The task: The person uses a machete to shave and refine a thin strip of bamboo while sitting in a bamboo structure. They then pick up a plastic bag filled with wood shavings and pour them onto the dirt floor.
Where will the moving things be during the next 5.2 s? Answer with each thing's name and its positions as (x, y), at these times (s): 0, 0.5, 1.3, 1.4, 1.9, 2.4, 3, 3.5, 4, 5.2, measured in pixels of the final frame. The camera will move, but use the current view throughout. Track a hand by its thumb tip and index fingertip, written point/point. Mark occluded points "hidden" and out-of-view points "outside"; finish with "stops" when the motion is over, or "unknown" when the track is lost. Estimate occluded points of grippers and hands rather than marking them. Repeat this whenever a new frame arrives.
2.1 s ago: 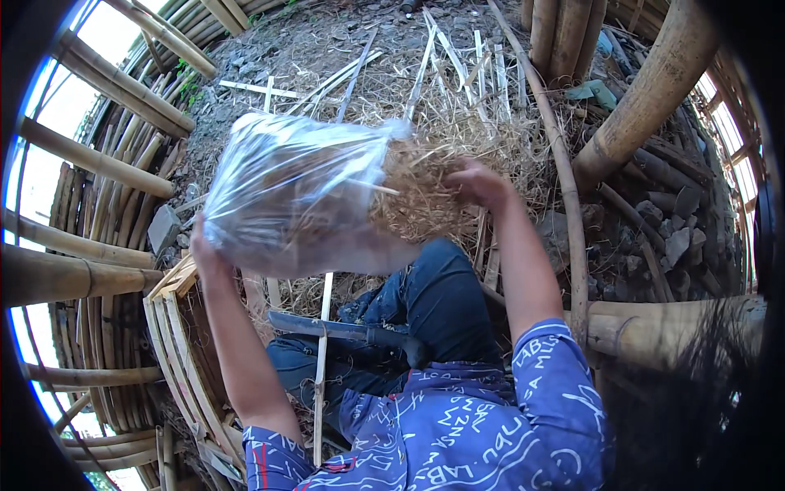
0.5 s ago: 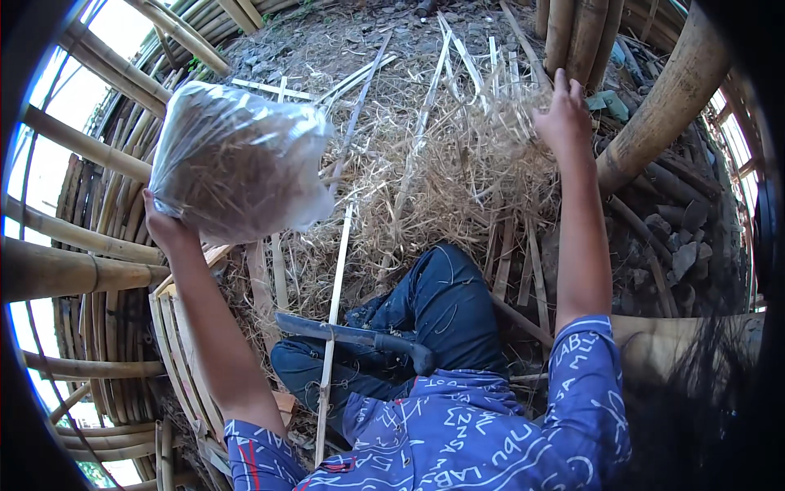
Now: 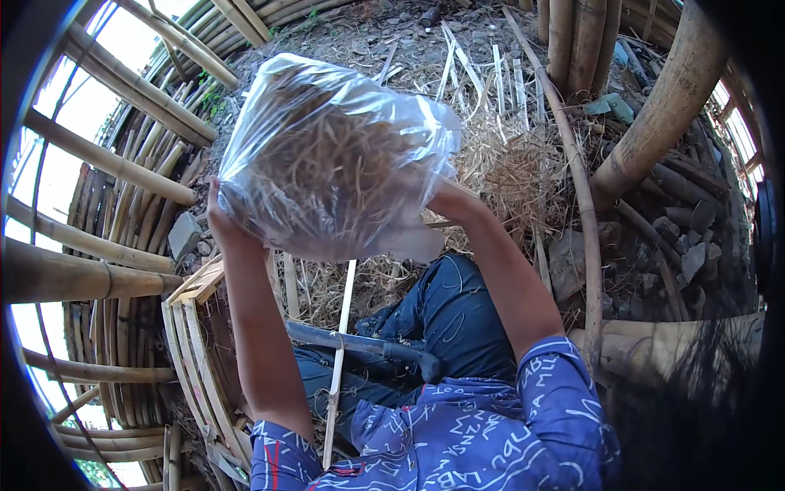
translucent plastic bag: (334, 160) (376, 168) (286, 148) (282, 152) (237, 224) (359, 158) (384, 181) (382, 182) (236, 191) (361, 207)
bunch of wood shavings: (337, 160) (367, 164) (427, 118) (434, 117) (526, 95) (365, 158) (374, 168) (380, 185) (551, 94) (536, 121)
left hand: (212, 174)/(239, 161) (299, 159)/(307, 163) (188, 173)/(202, 169) (189, 181)/(203, 176) (178, 209)/(186, 203) (220, 139)/(238, 132) (278, 163)/(308, 157) (284, 155)/(291, 150) (167, 202)/(172, 196) (248, 160)/(260, 167)
right hand: (390, 180)/(383, 157) (404, 176)/(394, 161) (493, 107)/(488, 88) (494, 106)/(495, 89) (546, 98)/(555, 80) (421, 148)/(412, 130) (397, 194)/(391, 168) (415, 177)/(413, 162) (563, 98)/(569, 86) (402, 210)/(394, 192)

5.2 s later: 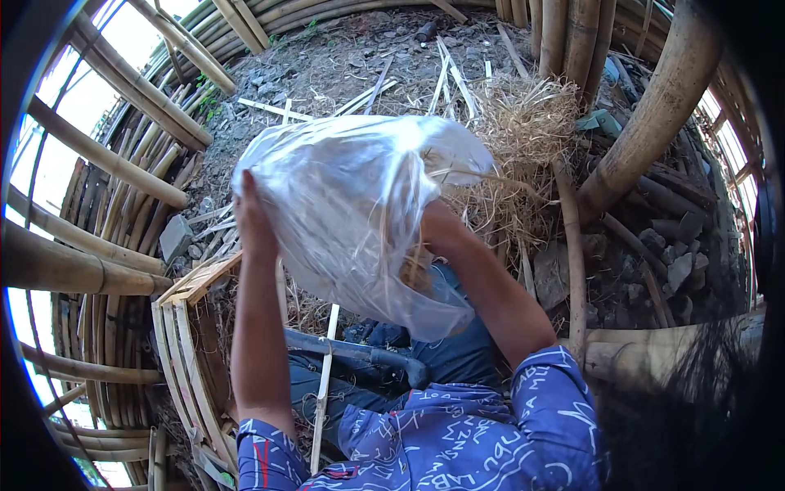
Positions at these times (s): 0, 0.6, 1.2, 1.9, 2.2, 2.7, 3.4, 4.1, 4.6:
translucent plastic bag: (353, 215) (260, 222) (275, 239) (290, 255) (234, 246) (195, 265) (338, 252) (329, 250) (114, 313)
bunch of wood shavings: (525, 135) (539, 105) (369, 220) (389, 237) (393, 207) (504, 114) (513, 142) (427, 238) (517, 72)
left hand: (246, 164)/(256, 172) (177, 198)/(187, 194) (153, 229)/(177, 204) (185, 238)/(209, 220) (151, 262)/(167, 249) (126, 250)/(143, 230) (263, 224)/(291, 202) (221, 219)/(242, 206) (89, 379)/(75, 380)
right hand: (394, 218)/(386, 200) (538, 97)/(548, 91) (378, 214)/(375, 223) (381, 241)/(372, 231) (451, 185)/(446, 195) (539, 109)/(535, 72) (331, 251)/(329, 225) (433, 223)/(434, 188) (524, 47)/(546, 32)

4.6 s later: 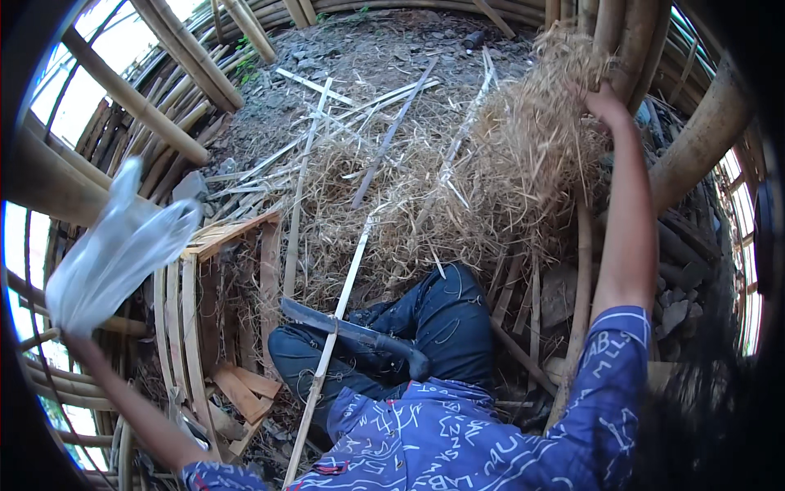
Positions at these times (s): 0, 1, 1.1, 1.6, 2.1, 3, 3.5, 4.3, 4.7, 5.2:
translucent plastic bag: (116, 258) outside outside outside outside (265, 485) (265, 485) (263, 484) (273, 484) (277, 487)
machete: (358, 333) (358, 333) (358, 333) (358, 333) (358, 333) (357, 315) (363, 303) (356, 302) (367, 298) (378, 298)
thin bamboo strip: (331, 340) (331, 340) (331, 340) (331, 340) (331, 340) (295, 385) (325, 366) (340, 370) stops
bunch of wood shavings: (558, 98) (510, 176) stops
left hand: (78, 320)/(63, 318) outside outside outside outside (310, 466)/(285, 449) (337, 442)/(329, 452) (280, 462)/(277, 464) (295, 473)/(266, 478) (304, 478)/(286, 480)
right hand: (571, 78)/(591, 67) (434, 243)/(408, 189) (430, 282)/(405, 232) (412, 312)/(397, 276) (380, 335)/(368, 302) (404, 349)/(413, 333) (398, 350)/(403, 340) (390, 331)/(398, 325) (394, 325)/(404, 324) (404, 321)/(427, 324)

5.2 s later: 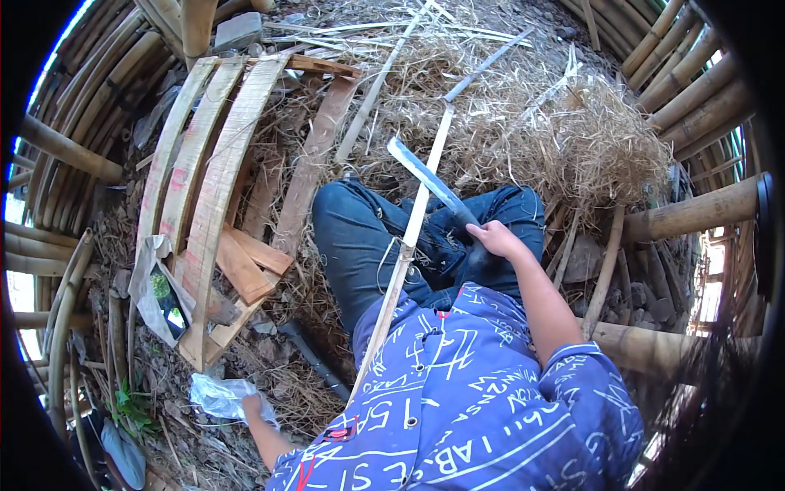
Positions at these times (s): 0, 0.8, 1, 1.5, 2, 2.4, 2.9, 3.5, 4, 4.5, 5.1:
translucent plastic bag: (227, 396) (180, 473) outside (176, 456) (229, 472) outside outside outside outside outside hidden
machete: (442, 193) (454, 188) (454, 188) (454, 188) (454, 188) (454, 188) (443, 187) (438, 192) (427, 206) (399, 219) (381, 219)
left hand: (262, 389)/(237, 388) (194, 487)/(158, 459) (212, 486)/(176, 464) (253, 440)/(220, 423) (244, 459)/(212, 445) (233, 483)/(205, 471) (180, 418)/(149, 406) (364, 356)/(334, 344) (392, 332)/(374, 351) (372, 344)/(356, 353) (372, 361)/(351, 369)
right hand: (467, 224)/(479, 237) (369, 281)/(350, 220) (288, 425)/(213, 364) (239, 454)/(186, 422) (266, 459)/(234, 444) (349, 362)/(298, 319) (475, 228)/(484, 210) (470, 233)/(476, 226) (462, 245)/(462, 228) (447, 256)/(449, 247) (446, 255)/(452, 251)

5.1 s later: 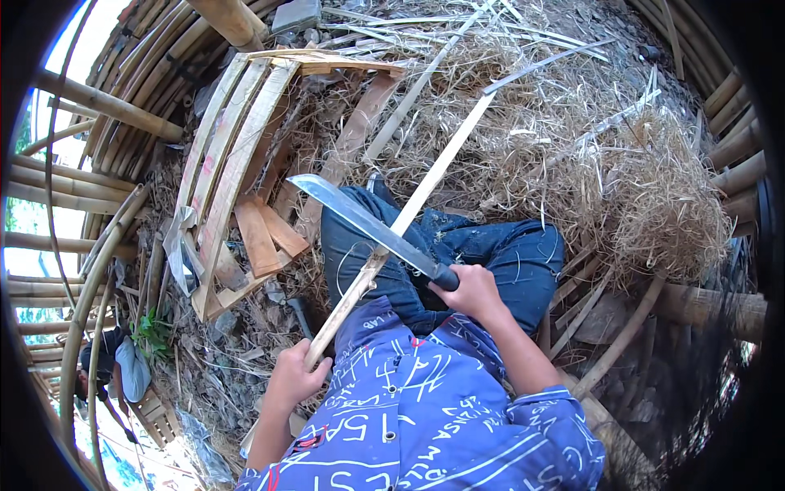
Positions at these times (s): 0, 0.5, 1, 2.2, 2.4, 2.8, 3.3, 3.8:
machete: (378, 232) (401, 200) (423, 162) (575, 140) (582, 160) (566, 149) (512, 156) (521, 177)
thin bamboo strip: (377, 260) (373, 248) (379, 233) (338, 223) (306, 191) (392, 207) (398, 200) (406, 208)
left hand: (330, 358)/(311, 358) (322, 355)/(305, 361) (309, 358)/(294, 365) (267, 355)/(254, 360) (262, 339)/(248, 349) (299, 329)/(282, 334) (298, 328)/(284, 332) (276, 317)/(264, 321)
right hand: (439, 282)/(450, 278) (444, 281)/(450, 281) (486, 253)/(493, 251) (574, 235)/(578, 234) (574, 248)/(579, 248) (520, 249)/(525, 245) (504, 276)/(511, 280) (479, 317)/(485, 315)

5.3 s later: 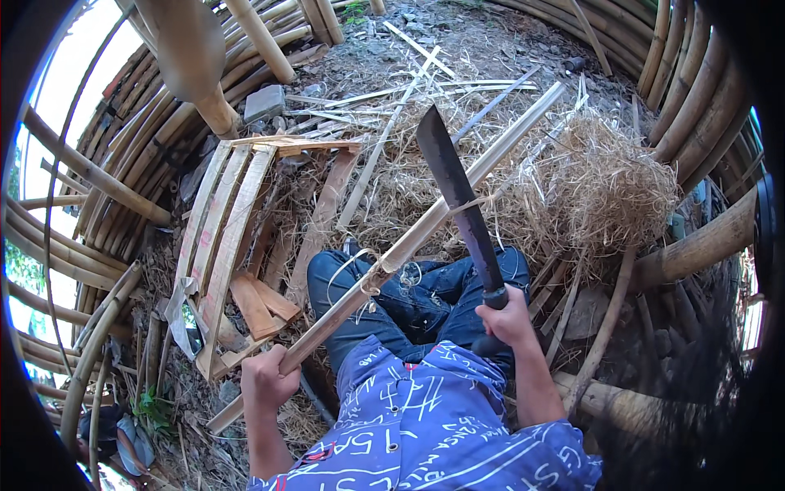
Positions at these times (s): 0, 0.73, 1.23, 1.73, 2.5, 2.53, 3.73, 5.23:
machete: (469, 221) (472, 217) (486, 211) (459, 235) (454, 257) (454, 256) (444, 259) (434, 259)
thin bamboo strip: (395, 258) (395, 260) (401, 250) (394, 273) (408, 274) (407, 274) (404, 283) (393, 275)
left hand: (291, 360)/(283, 360) (292, 362)/(282, 363) (306, 362)/(293, 363) (322, 368)/(311, 371) (355, 348)/(338, 359) stops
right hand: (476, 307)/(485, 303) (481, 307)/(490, 303) (477, 312)/(484, 301) (479, 317)/(486, 309) (468, 325)/(476, 318) (468, 324)/(476, 318) (474, 310)/(477, 302) (461, 307)/(465, 301)

